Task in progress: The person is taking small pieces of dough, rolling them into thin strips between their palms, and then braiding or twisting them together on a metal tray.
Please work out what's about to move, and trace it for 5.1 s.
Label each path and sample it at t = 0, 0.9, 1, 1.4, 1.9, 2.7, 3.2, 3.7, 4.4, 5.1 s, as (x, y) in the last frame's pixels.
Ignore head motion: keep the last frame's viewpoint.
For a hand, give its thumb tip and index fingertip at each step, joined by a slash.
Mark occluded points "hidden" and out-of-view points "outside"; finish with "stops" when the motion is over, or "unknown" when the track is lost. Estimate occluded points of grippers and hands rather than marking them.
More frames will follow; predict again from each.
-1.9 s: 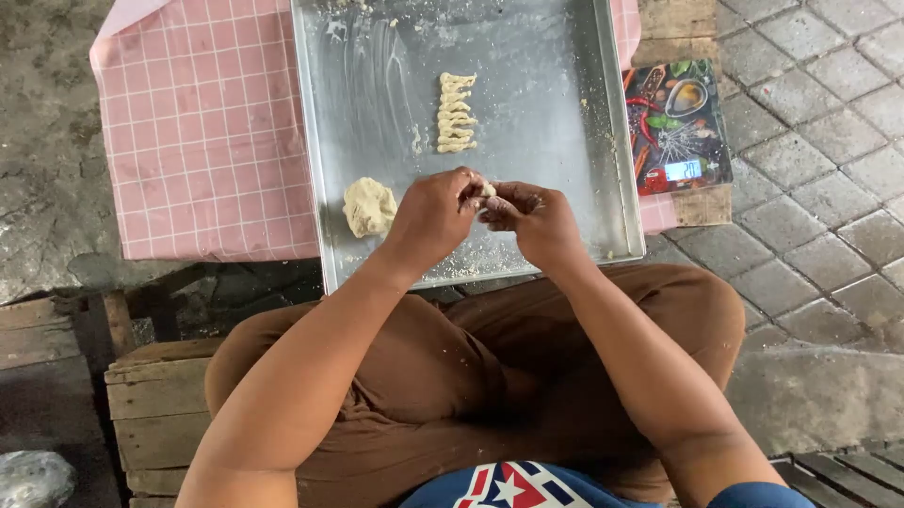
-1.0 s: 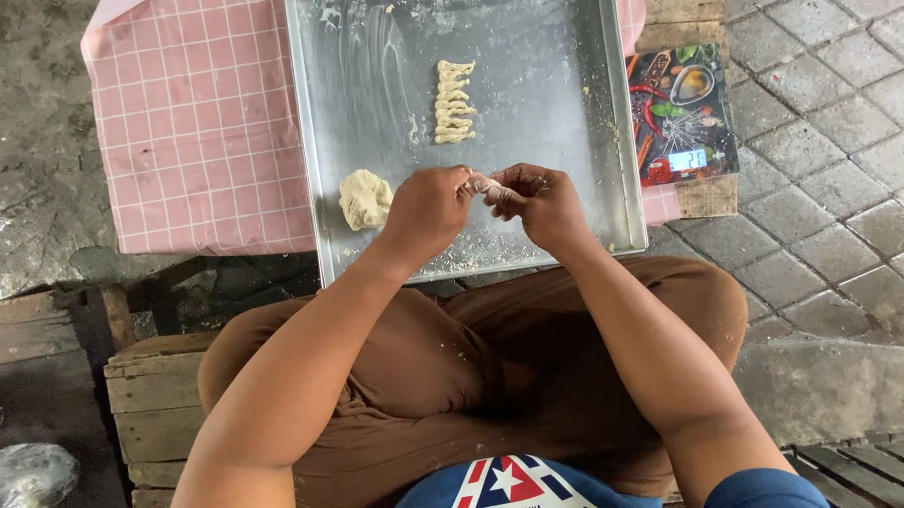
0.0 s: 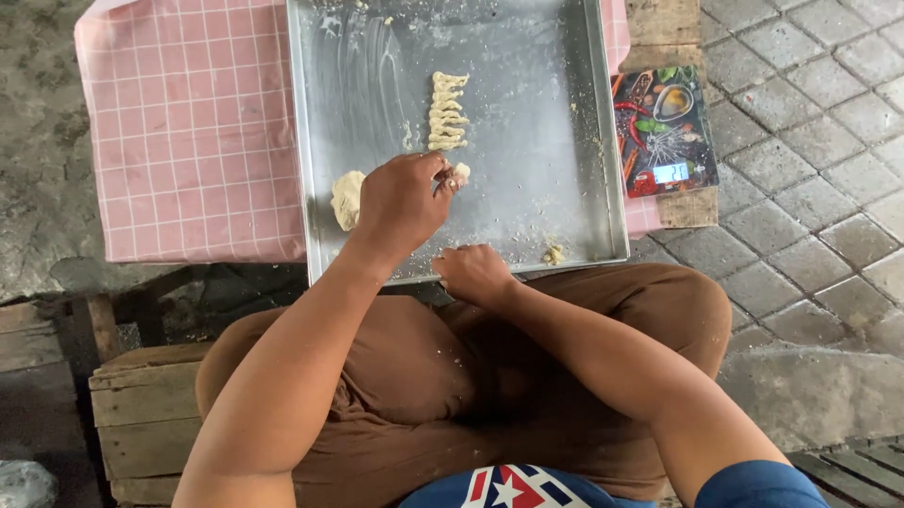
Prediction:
small dough piece: (460, 174) (455, 174) (453, 170) (454, 176) (455, 178) (482, 201) (485, 193) (479, 192) (468, 191) (467, 191)
left hand: (452, 182)/(444, 181) (445, 183)/(439, 177) (446, 181)/(438, 177) (446, 186)/(439, 176) (441, 187)/(443, 185) (462, 205)/(459, 203) (474, 196)/(477, 190) (471, 197)/(475, 190) (456, 197)/(463, 181) (461, 195)/(462, 179)
right hand: (447, 279)/(451, 273) (728, 160)/(740, 177) (730, 159)/(746, 175) (728, 200)/(701, 169) (713, 117)/(734, 112) (482, 201)/(480, 196) (494, 181)/(486, 196) (637, 152)/(632, 132) (713, 213)/(693, 166) (717, 220)/(701, 161)

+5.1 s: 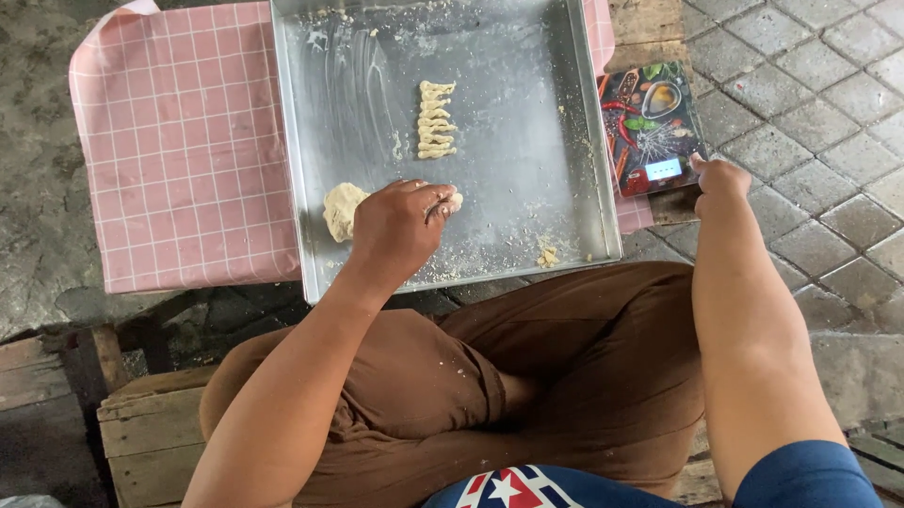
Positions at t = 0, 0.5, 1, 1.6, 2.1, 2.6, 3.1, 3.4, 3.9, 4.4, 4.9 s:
small dough piece: (455, 200) (460, 201) (464, 201) (461, 203) (466, 199) (470, 198) (478, 200) (523, 171) (654, 132) stops
left hand: (448, 205)/(449, 189) (453, 205)/(450, 196) (447, 203)/(446, 210) (462, 206)/(455, 222) (467, 204)/(455, 182) (462, 208)/(471, 185) (467, 208)/(465, 207) (434, 182)/(427, 184) (410, 175)/(405, 174) stops
right hand: (712, 211)/(692, 153) (592, 133)/(587, 122) (461, 214)/(465, 197) (459, 205)/(469, 190) (460, 212)/(463, 187) (470, 201)/(469, 187) (475, 199)/(480, 194) (517, 176)/(515, 174) (657, 131)/(661, 131) (698, 131)/(676, 124) (732, 118)/(730, 89)

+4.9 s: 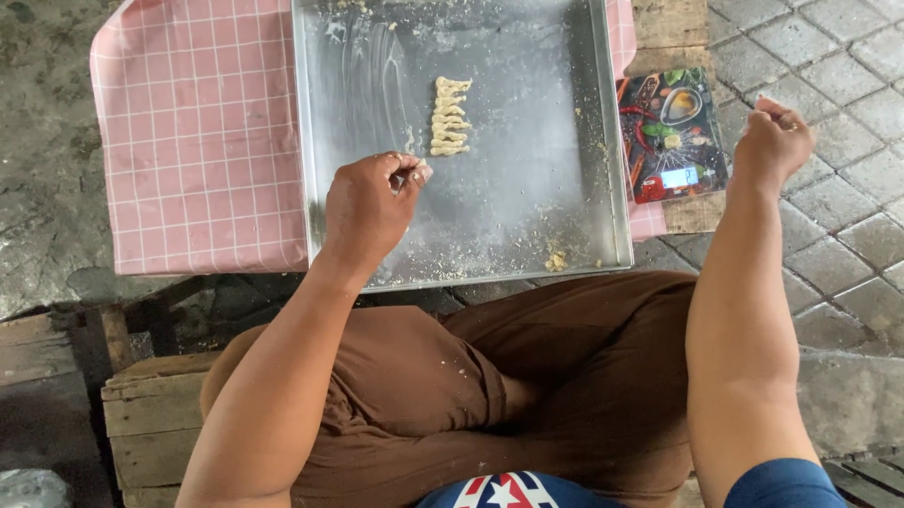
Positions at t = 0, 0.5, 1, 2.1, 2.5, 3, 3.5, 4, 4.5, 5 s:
small dough piece: (672, 141) (672, 141) (672, 141) (672, 141) (672, 141) (672, 141) (671, 141) (670, 140) (670, 140) (662, 108)
tiny dough scrap: (425, 171) (424, 170) (425, 171) (472, 202) (478, 199) (477, 200) (375, 163) hidden hidden hidden
left hand: (419, 173)/(421, 168) (422, 173)/(421, 169) (423, 171)/(421, 169) (473, 195)/(476, 205) (472, 200)/(472, 203) (475, 204)/(475, 210) (380, 180)/(378, 179) (325, 200)/(328, 198) (338, 198)/(334, 195) (342, 171)/(344, 151)
right hand: (756, 128)/(755, 99) (752, 122)/(750, 99) (746, 125)/(743, 102) (477, 208)/(481, 190) (479, 201)/(480, 186) (478, 204)/(479, 194) (658, 120)/(655, 118) (675, 146)/(677, 147) (676, 152)/(677, 142) (661, 118)/(655, 95)

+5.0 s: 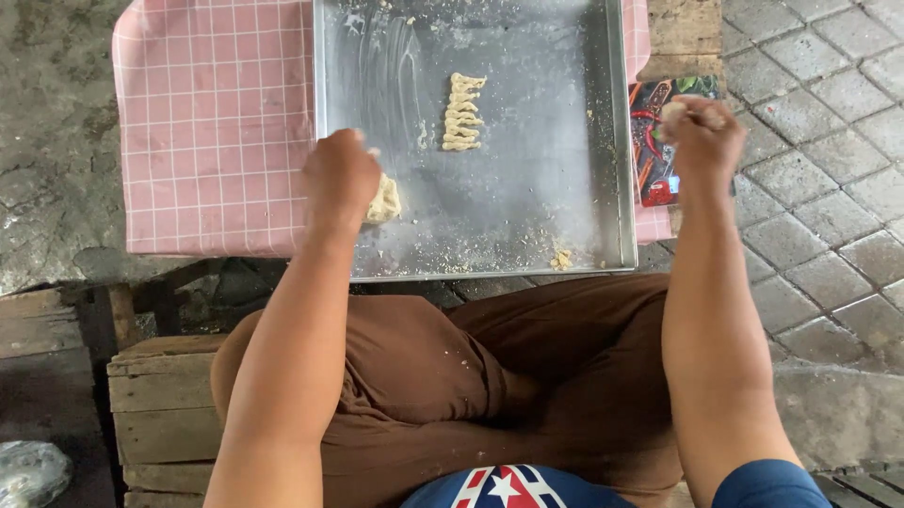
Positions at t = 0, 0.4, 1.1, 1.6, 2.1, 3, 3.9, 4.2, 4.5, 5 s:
small dough piece: (672, 113) (509, 206) (515, 201) (503, 197) (516, 195) (513, 198) (510, 210) (516, 208) (510, 197) (518, 192)
left hand: (356, 160)/(359, 141) (496, 195)/(501, 182) (499, 201)/(509, 194) (497, 196)/(497, 187) (510, 202)/(520, 181) (510, 200)/(526, 180) (496, 199)/(517, 191) (510, 203)/(524, 184) stops
right hand: (670, 123)/(666, 100) (520, 204)/(523, 196) (516, 196)/(521, 198) (507, 190)/(499, 196) (517, 185)/(509, 198) (521, 183)/(510, 193) (520, 186)/(508, 200) (525, 182)/(509, 202) (526, 176)/(511, 196) (511, 189)/(501, 197)

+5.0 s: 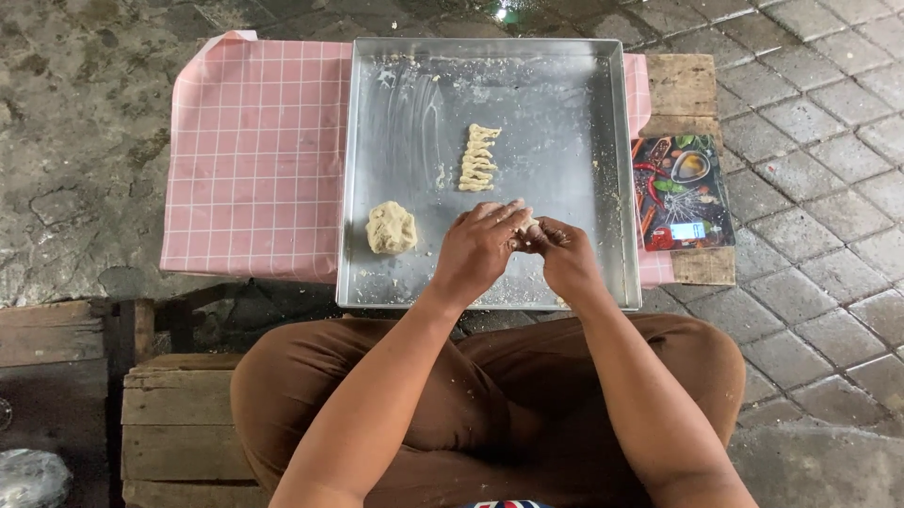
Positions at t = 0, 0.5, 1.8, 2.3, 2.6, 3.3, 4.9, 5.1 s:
left hand: (516, 235)/(528, 217) (512, 229)/(524, 223) (517, 233)/(523, 231) (458, 189)/(473, 164) (570, 255)/(564, 177) (505, 212)/(476, 173) (560, 258)/(482, 188) (496, 215)/(467, 169)
right hand: (521, 225)/(512, 232) (531, 225)/(519, 232) (527, 220)/(505, 240) (491, 255)/(471, 237) (580, 224)/(569, 183) (548, 263)/(506, 214) (572, 259)/(540, 191) (552, 282)/(516, 212)

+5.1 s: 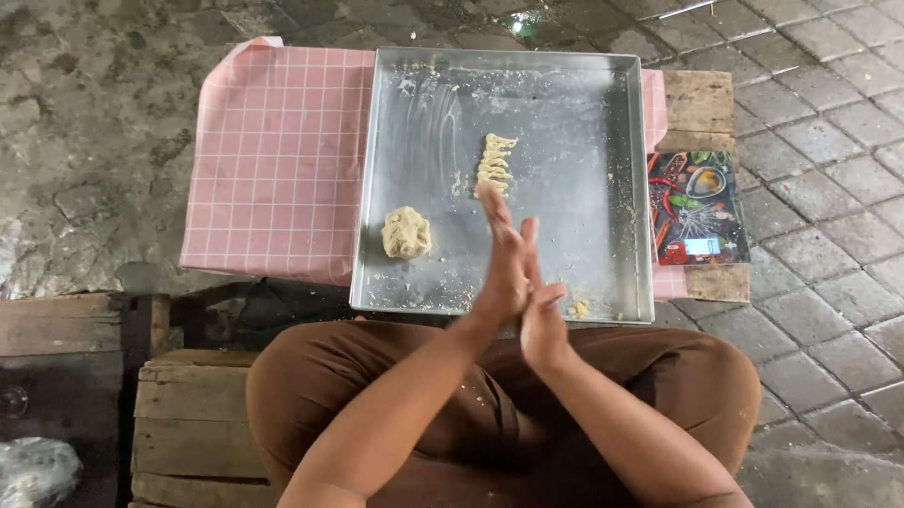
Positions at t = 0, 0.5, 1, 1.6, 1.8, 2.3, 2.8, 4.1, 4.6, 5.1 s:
small dough piece: hidden (510, 246) (478, 223) (466, 213) (459, 210) stops
left hand: (513, 222)/(485, 177) (448, 206)/(523, 187) (408, 187)/(486, 162) (396, 180)/(469, 152) (387, 176)/(461, 148) stops
right hand: (566, 290)/(531, 221) (664, 222)/(577, 183) (591, 223)/(587, 252) (529, 255)/(519, 264) (505, 289)/(504, 279) (481, 301)/(473, 305) (470, 330)/(476, 320) (486, 335)/(473, 298) (483, 292)/(469, 307) (513, 297)/(492, 293)

